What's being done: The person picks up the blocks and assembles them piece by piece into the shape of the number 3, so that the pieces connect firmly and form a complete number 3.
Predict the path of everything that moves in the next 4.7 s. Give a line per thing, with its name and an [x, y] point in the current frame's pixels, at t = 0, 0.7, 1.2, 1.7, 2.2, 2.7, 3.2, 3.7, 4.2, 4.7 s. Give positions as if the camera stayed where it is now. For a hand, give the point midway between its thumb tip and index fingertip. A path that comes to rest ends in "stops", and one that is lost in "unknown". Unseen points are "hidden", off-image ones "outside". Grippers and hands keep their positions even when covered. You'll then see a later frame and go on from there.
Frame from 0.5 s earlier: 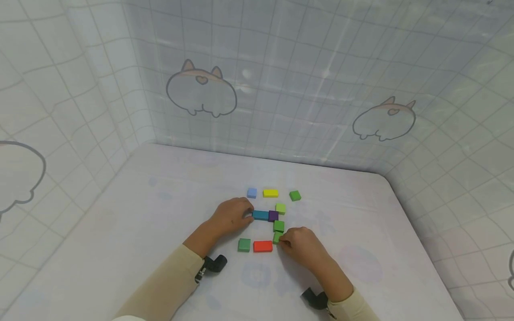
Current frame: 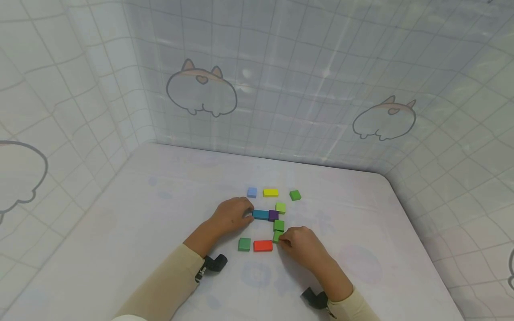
left hand: [246, 217] [247, 212] [260, 238] [255, 249] [254, 250] [256, 250] [257, 250] [258, 250] [257, 253] [258, 254]

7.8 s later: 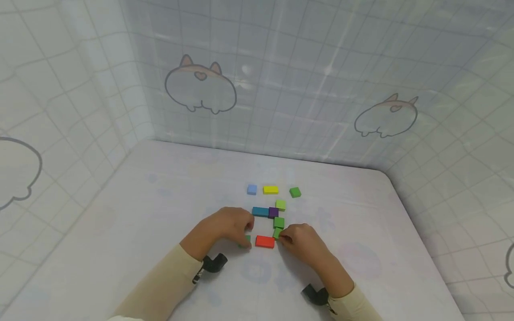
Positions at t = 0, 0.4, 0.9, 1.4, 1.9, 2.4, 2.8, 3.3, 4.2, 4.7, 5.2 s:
right hand: [272, 242] [271, 241] [264, 247] stops

